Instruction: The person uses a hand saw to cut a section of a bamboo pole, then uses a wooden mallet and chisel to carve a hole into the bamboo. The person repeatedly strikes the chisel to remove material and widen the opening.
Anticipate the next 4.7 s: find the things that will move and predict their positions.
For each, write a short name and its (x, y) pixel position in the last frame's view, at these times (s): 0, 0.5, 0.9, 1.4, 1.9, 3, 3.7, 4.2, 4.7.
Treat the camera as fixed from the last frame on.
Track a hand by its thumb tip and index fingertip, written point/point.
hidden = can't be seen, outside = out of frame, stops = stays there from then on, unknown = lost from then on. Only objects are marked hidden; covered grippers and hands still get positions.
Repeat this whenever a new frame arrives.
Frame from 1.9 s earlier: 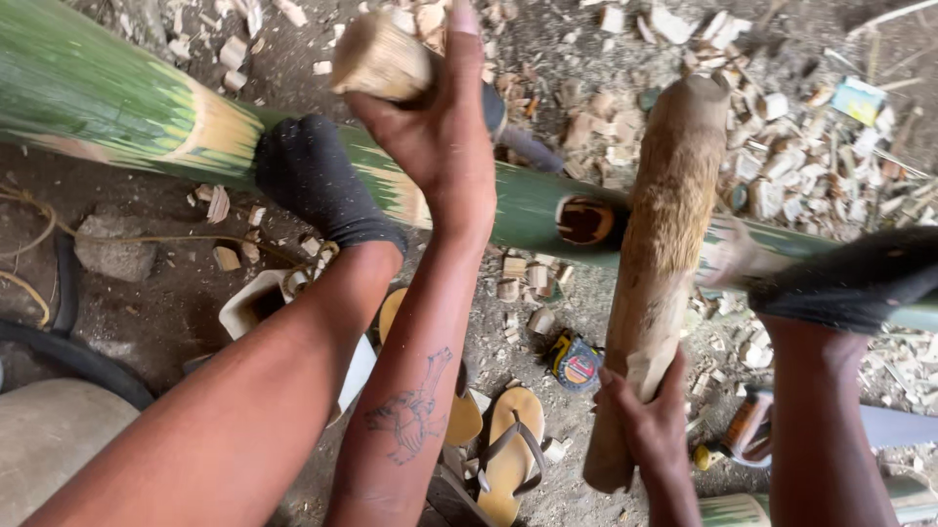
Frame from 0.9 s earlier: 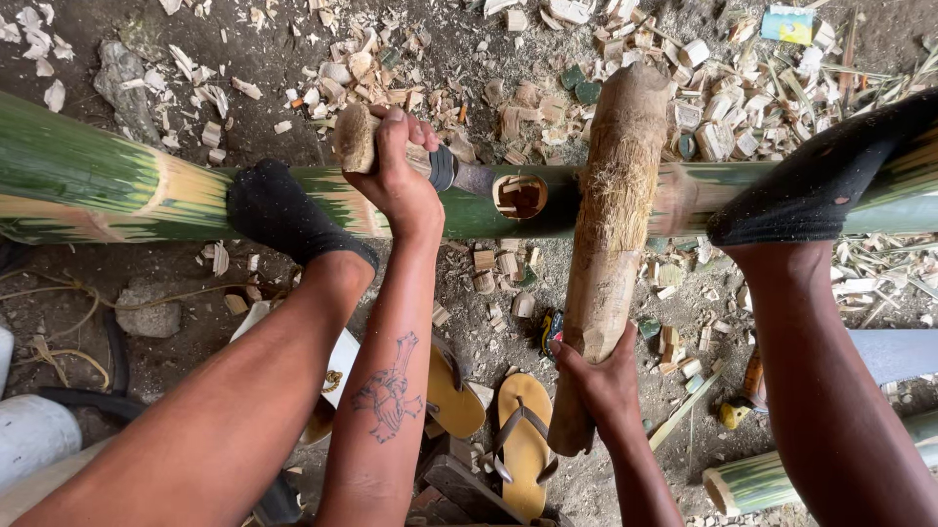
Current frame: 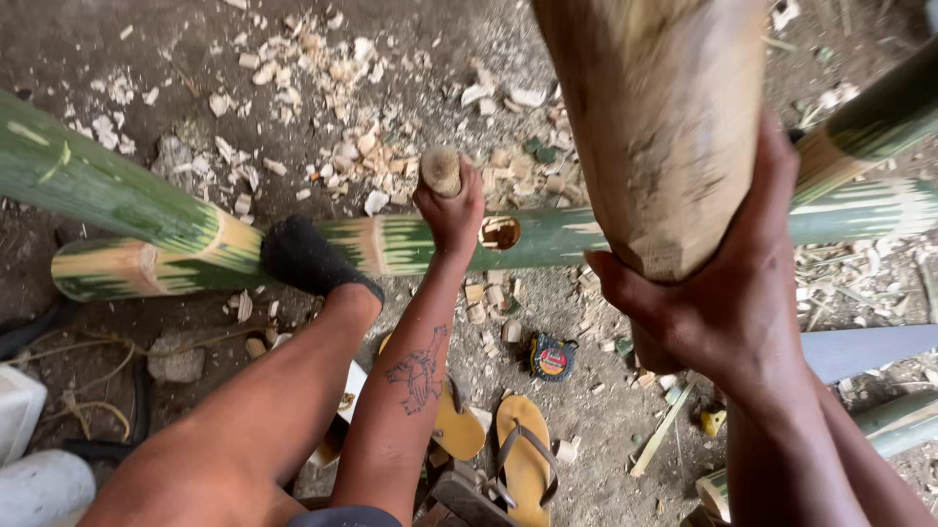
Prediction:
thick wooden log mallet: (660, 146) (610, 129) (574, 174) (602, 255) (706, 200) (697, 195) (694, 198) (701, 199) (785, 324)
wooden-handled chisel with black wrap: (448, 187) (461, 177) (441, 162) (451, 156) (580, 204) (584, 187) (579, 172) (578, 189) (569, 195)
left hand: (474, 164)/(450, 154) (481, 161)/(471, 153) (463, 141)/(445, 131) (480, 149)/(462, 124) (631, 187)/(613, 177) (619, 167)/(609, 155) (614, 153)/(601, 141) (625, 180)/(606, 165) (615, 176)/(587, 161)
right hand: (612, 272)/(727, 148) (583, 263)/(659, 127) (582, 321)/(647, 229) (584, 356)/(644, 301) (642, 339)/(710, 280) (642, 331)/(726, 272) (637, 332)/(716, 271) (644, 336)/(731, 276) (619, 306)/(679, 229)

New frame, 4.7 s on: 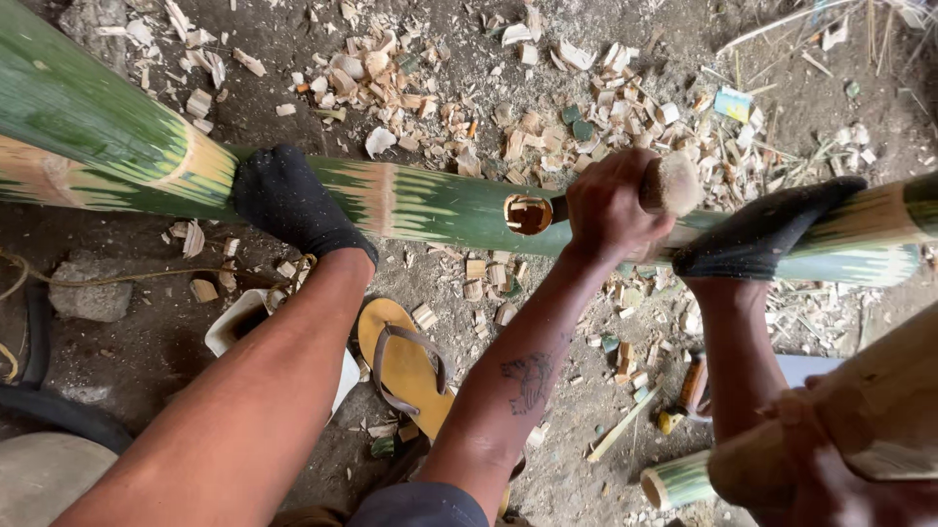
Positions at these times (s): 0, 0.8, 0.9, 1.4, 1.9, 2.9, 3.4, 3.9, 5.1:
thick wooden log mallet: (857, 417) (804, 212) (823, 261) (796, 256) (781, 238) (785, 217) (808, 223) (681, 280) (634, 278)
wooden-handled chisel with black wrap: (616, 198) (622, 203) (644, 220) (638, 230) (619, 213) (598, 188) (603, 197) (573, 176) (488, 164)
left hand: (674, 189)/(652, 165) (684, 213)/(670, 181) (692, 237)/(685, 200) (682, 249)/(678, 222) (669, 224)/(651, 195) (651, 181)/(625, 157) (644, 182)/(626, 166) (619, 168)/(612, 162) (511, 147)/(506, 139)
right hand: (653, 344)/(747, 274) (696, 380)/(811, 317) (708, 388)/(830, 336) (676, 400)/(788, 351) (671, 394)/(779, 336) (649, 352)/(733, 272) (628, 318)/(688, 229) (623, 387)/(694, 336) (596, 381)/(658, 332)

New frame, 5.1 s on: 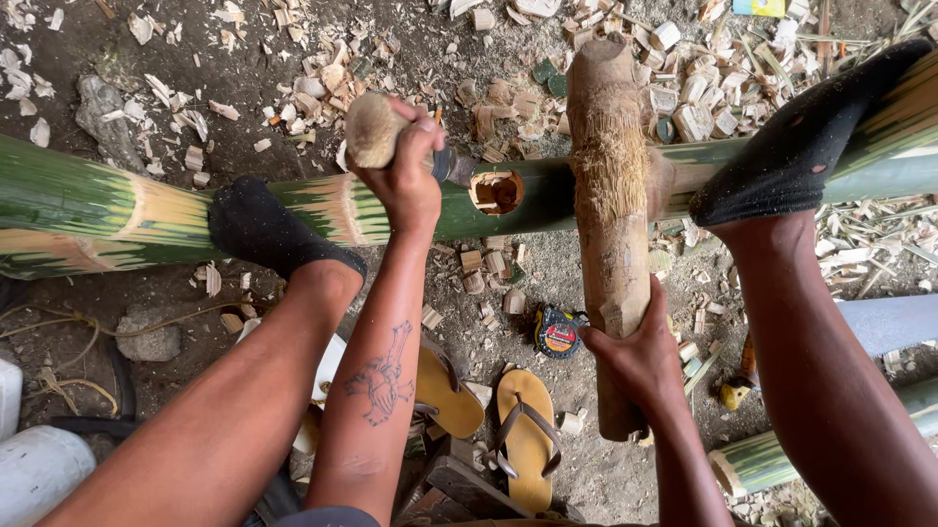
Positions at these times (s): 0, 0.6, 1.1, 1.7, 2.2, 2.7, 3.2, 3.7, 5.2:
thick wooden log mallet: (611, 227) (502, 125) (502, 79) (474, 99) (481, 129) (632, 214) (645, 160) (564, 150) (631, 216)
wooden-handled chisel with black wrap: (407, 149) (452, 141) (455, 121) (459, 144) (446, 146) (432, 148) (422, 125) (433, 128) (507, 101)
left hand: (425, 128)/(418, 122) (473, 120)/(482, 105) (484, 114)/(487, 121) (485, 120)/(490, 125) (544, 168)/(536, 143) (434, 117)/(429, 110) (447, 95)/(441, 94) (466, 110)/(452, 100) (552, 92)/(546, 67)
right hand: (584, 337)/(650, 277) (603, 304)/(645, 158) (589, 288)/(661, 111) (533, 278)/(583, 103) (560, 300)/(605, 176) (609, 331)/(691, 255) (611, 306)/(711, 192) (582, 312)/(665, 148) (597, 357)/(679, 275)

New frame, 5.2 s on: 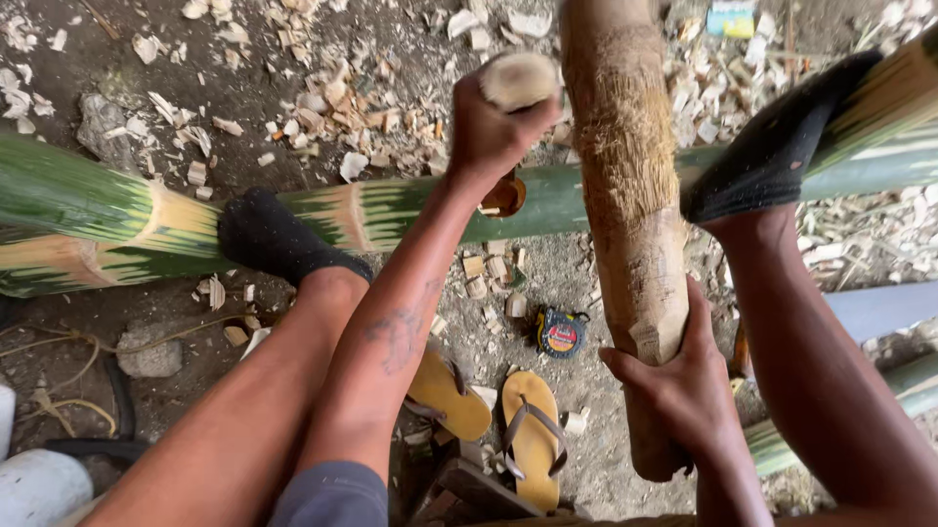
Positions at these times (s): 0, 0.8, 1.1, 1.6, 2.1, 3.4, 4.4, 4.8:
thick wooden log mallet: (633, 212) (615, 158) (617, 161) (645, 165) (640, 160) (662, 154) (653, 180) (603, 165)
wooden-handled chisel with black wrap: (507, 105) (524, 121) (527, 136) (417, 105) (458, 131) (475, 135) (508, 118) (511, 113)
left hand: (552, 95)/(543, 72) (572, 118)/(561, 114) (571, 147)/(561, 129) (456, 93)/(394, 71) (489, 114)/(468, 100) (504, 122)/(492, 108) (537, 109)/(537, 101) (567, 106)/(556, 102)
right hand: (609, 352)/(682, 267) (609, 301)/(692, 184) (607, 279)/(685, 167) (608, 303)/(697, 212) (602, 296)/(710, 178) (604, 286)/(690, 125) (620, 328)/(721, 224) (591, 308)/(682, 185)

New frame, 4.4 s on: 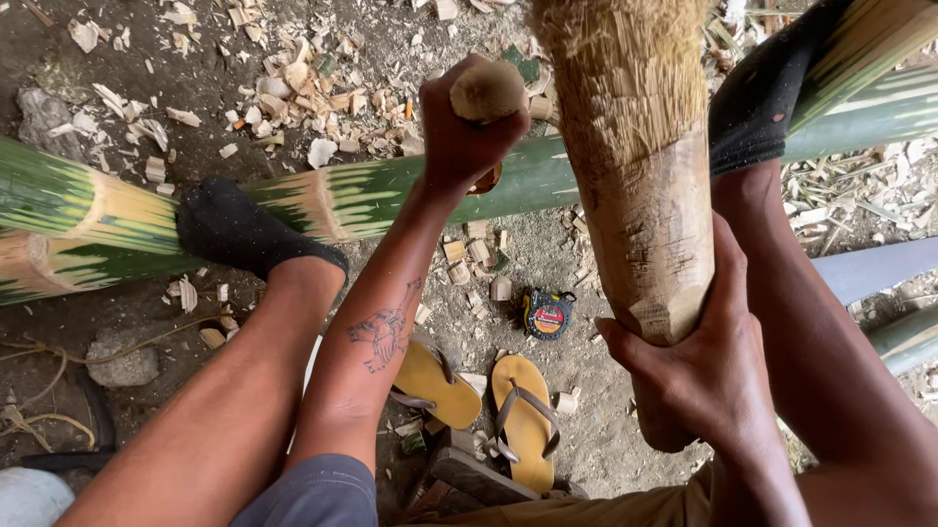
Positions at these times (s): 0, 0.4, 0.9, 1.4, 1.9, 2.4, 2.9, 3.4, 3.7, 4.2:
thick wooden log mallet: (639, 168) (583, 156) (657, 176) (613, 161) (702, 191) (621, 154) (660, 165) (643, 160) (540, 129) (588, 53)
wooden-handled chisel with black wrap: (484, 108) (486, 103) (514, 125) (508, 124) (512, 119) (441, 109) (456, 110) (464, 115) (460, 139) (471, 89)
left hand: (514, 97)/(513, 88) (544, 92)/(533, 89) (548, 132)/(538, 121) (557, 125)/(543, 109) (545, 125)/(534, 102) (479, 94)/(463, 69) (488, 93)/(479, 79) (496, 106)/(484, 92) (506, 155)/(475, 82) (512, 74)/(496, 68)
right hand: (612, 329)/(714, 212) (580, 310)/(670, 174) (615, 329)/(734, 206) (591, 306)/(701, 157) (595, 307)/(711, 174) (606, 310)/(696, 184) (610, 312)/(741, 170) (595, 312)/(725, 170) (572, 317)/(664, 173) (594, 256)/(703, 92)

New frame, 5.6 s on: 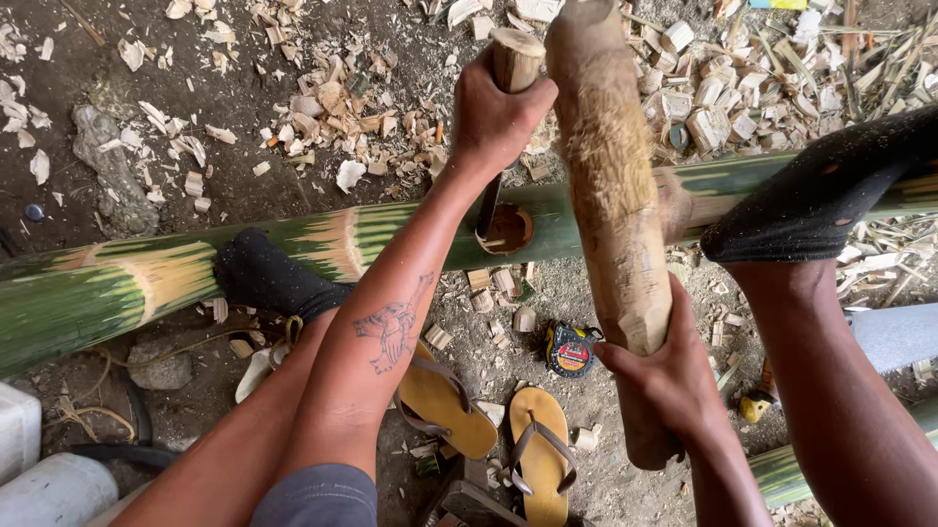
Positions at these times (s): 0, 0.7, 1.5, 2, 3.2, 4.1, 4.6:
thick wooden log mallet: (616, 220) (609, 148) outside (833, 146) (602, 190) (805, 249) (704, 205)
narrow gouge with flat-topped wooden handle: (504, 117) (488, 137) (487, 145) (493, 148) (465, 141) (481, 176) (502, 164)
left hand: (543, 88)/(529, 91) (531, 117)/(524, 104) (523, 133)/(519, 115) (528, 155)/(526, 155) (496, 138)/(483, 133) (519, 163)/(498, 144) (536, 178)/(513, 149)
right hand: (596, 350)/(666, 269) (636, 322)/(718, 154) (684, 268)/(756, 130) (629, 315)/(730, 168) (625, 398)/(720, 236) (656, 398)/(850, 188) (617, 371)/(719, 200)

